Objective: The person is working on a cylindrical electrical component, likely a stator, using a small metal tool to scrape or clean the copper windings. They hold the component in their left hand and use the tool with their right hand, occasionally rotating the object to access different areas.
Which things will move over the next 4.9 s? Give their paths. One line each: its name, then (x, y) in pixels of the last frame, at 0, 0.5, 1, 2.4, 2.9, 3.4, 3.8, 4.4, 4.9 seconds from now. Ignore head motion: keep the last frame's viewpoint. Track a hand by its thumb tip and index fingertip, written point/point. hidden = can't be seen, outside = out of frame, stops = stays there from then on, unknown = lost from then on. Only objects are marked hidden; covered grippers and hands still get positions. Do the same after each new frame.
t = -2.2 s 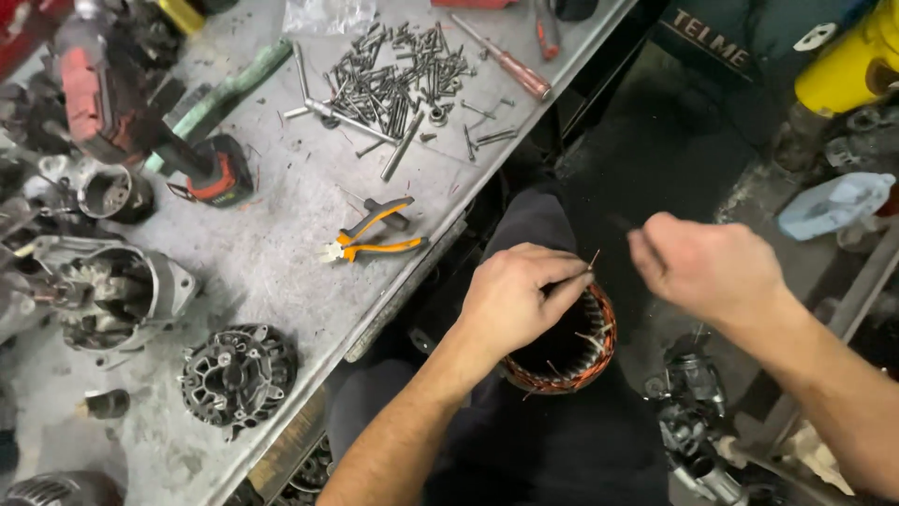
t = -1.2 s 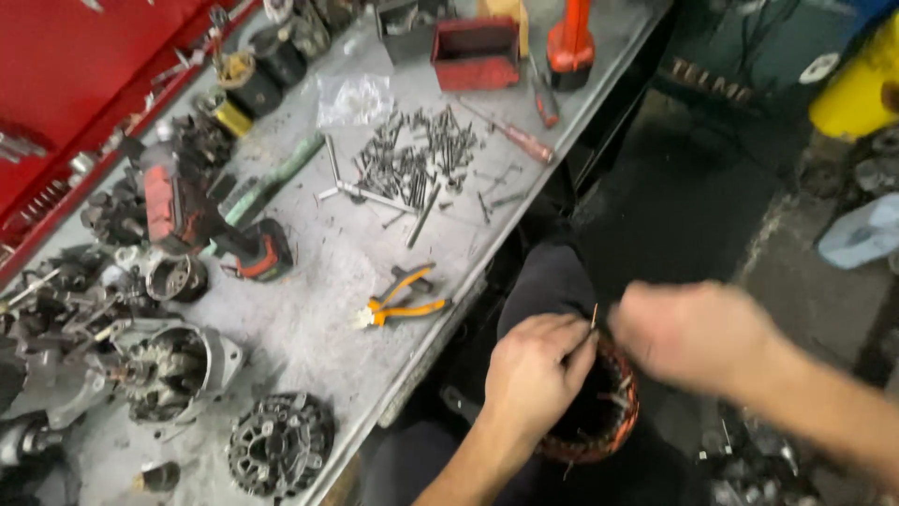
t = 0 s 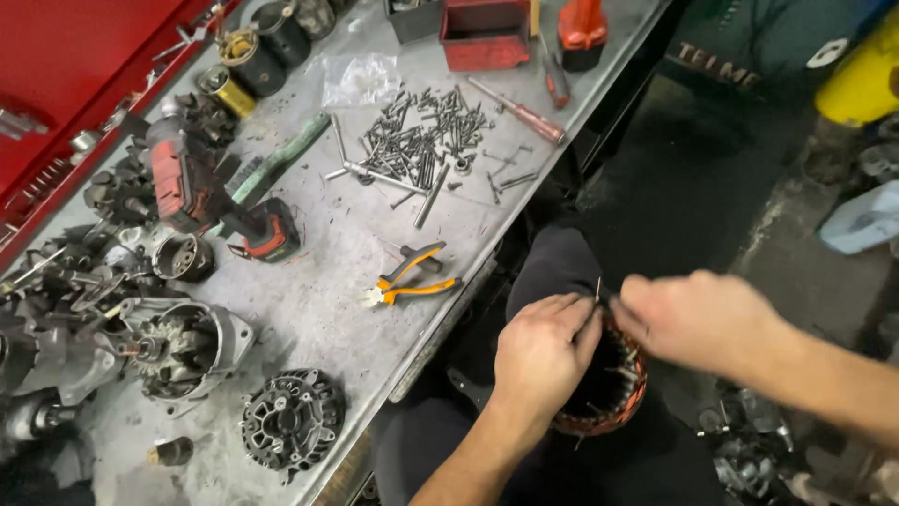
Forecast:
ring-shaped stator with copper windings: (590, 374) (594, 372) (595, 375) (597, 390) (598, 380) (596, 390) (599, 398) (616, 405) (587, 389)
small dark metal scraper blade: (618, 305) (625, 277) (636, 262) (634, 310) (701, 357) (716, 329) (714, 358) (724, 391) (611, 302)
left hand: (597, 319)/(590, 309) (596, 317)/(589, 300) (597, 320)/(590, 305) (596, 322)/(597, 312) (626, 383)/(617, 348) (637, 391)/(623, 357) (652, 416)/(639, 369) (662, 419)/(653, 373) (582, 335)/(585, 325)
right hand: (613, 319)/(641, 310) (620, 305)/(649, 298) (625, 279)/(664, 284) (630, 322)/(661, 323) (673, 369)/(722, 376) (696, 351)/(748, 369) (686, 372)/(742, 386) (705, 396)/(754, 410) (606, 318)/(641, 318)

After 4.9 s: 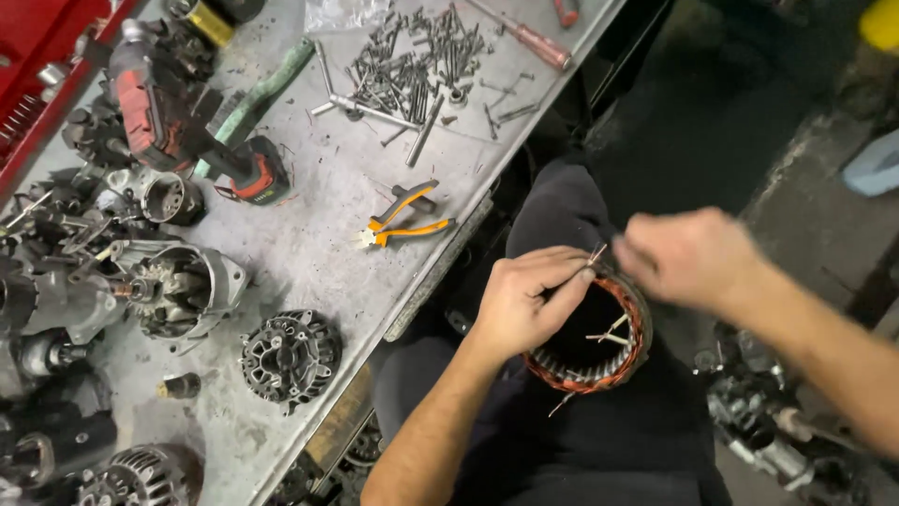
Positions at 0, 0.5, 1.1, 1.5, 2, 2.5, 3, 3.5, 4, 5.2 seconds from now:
ring-shaped stator with copper windings: (589, 332) (570, 319) (567, 324) (567, 326) (571, 330) (569, 325) (574, 330) (578, 326) (579, 324) (592, 339)
small dark metal scraper blade: (622, 242) (610, 247) (597, 262) (592, 221) (607, 226) (598, 225) (611, 250) (608, 265) (610, 268) (618, 273)
left hand: (587, 276)/(591, 266) (574, 278)/(587, 246) (557, 264)/(555, 252) (556, 273)/(557, 262) (559, 282)/(564, 269) (557, 272)/(560, 259) (569, 274)/(570, 258) (574, 279)/(573, 262) (575, 267)/(574, 250) (576, 269)/(578, 260)
right hand: (615, 259)/(654, 259) (612, 253)/(620, 250) (601, 231)/(644, 238) (594, 243)/(632, 233) (596, 231)/(630, 222) (590, 227)/(624, 217) (615, 230)/(654, 226) (614, 257)/(660, 258) (602, 258)/(657, 260) (608, 267)/(663, 262)

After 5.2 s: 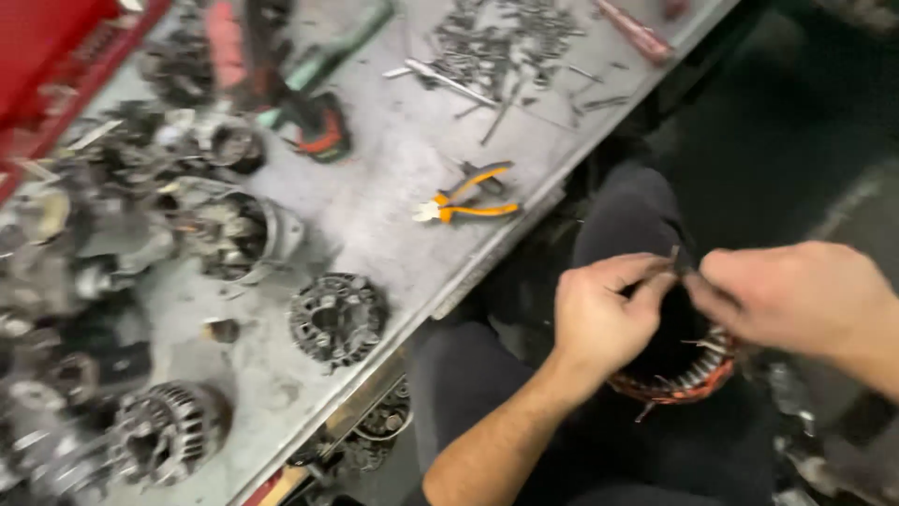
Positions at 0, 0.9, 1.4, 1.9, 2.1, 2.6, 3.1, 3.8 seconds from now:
ring-shaped stator with copper windings: (670, 339) (660, 325) (665, 336) (665, 335) (668, 328) (650, 329) (626, 326) (606, 360)
small dark metal scraper blade: (694, 274) (725, 225) (722, 256) (706, 252) (721, 214) (697, 179) (705, 297) (699, 333)
left hand: (660, 264)/(661, 254) (660, 262)/(658, 250) (666, 268)/(665, 260) (665, 264)/(659, 253) (664, 268)/(661, 257) (639, 278)/(642, 265) (612, 269)/(618, 245) (606, 319)/(613, 301)
right hand: (684, 266)/(748, 267) (706, 227)/(764, 240) (711, 244)/(771, 265) (701, 233)/(755, 243) (700, 232)/(753, 244) (672, 195)/(710, 204) (674, 348)/(676, 296) (675, 383)/(691, 354)

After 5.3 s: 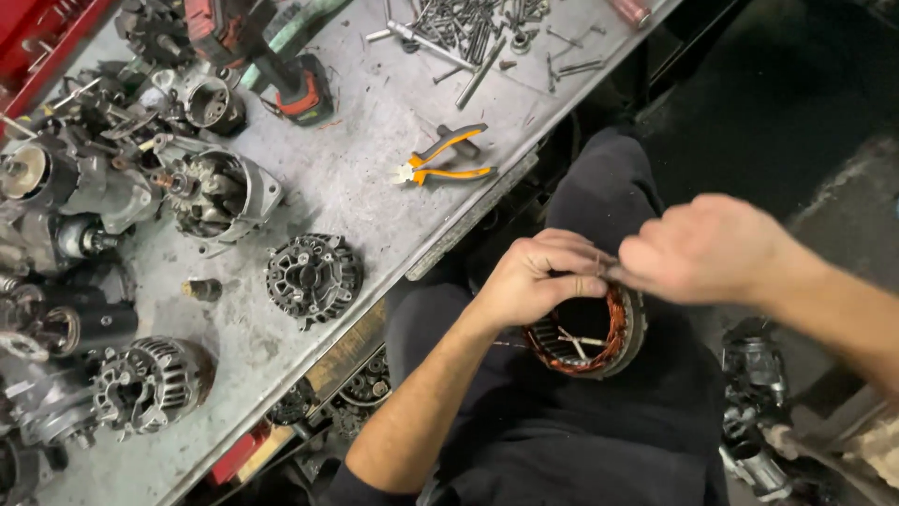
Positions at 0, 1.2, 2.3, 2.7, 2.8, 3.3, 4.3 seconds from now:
small dark metal scraper blade: (618, 267) (625, 273) (630, 282) (661, 220) (628, 271) (642, 272) (633, 277)
left hand: (596, 288)/(602, 273) (602, 290)/(610, 278) (599, 285)/(600, 272) (607, 290)/(608, 275) (609, 289)/(613, 275) (613, 291)/(616, 277) (612, 300)/(614, 287)
right hand: (622, 265)/(665, 251) (627, 287)/(622, 262) (656, 262)/(687, 267) (640, 239)/(684, 242) (622, 276)/(669, 275) (636, 279)/(674, 285) (626, 284)/(670, 290)

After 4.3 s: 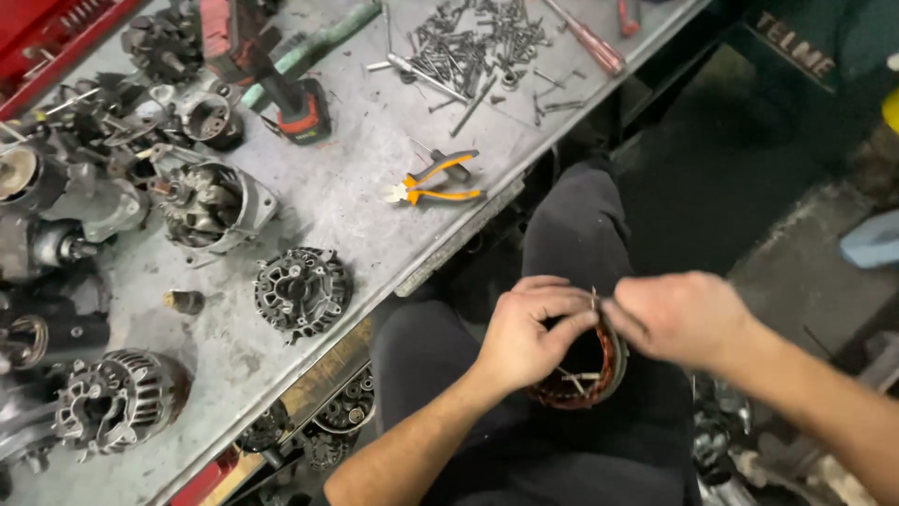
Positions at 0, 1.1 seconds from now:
small dark metal scraper blade: (610, 302) (630, 261)
right hand: (603, 309)/(643, 314) (619, 276)/(654, 288)

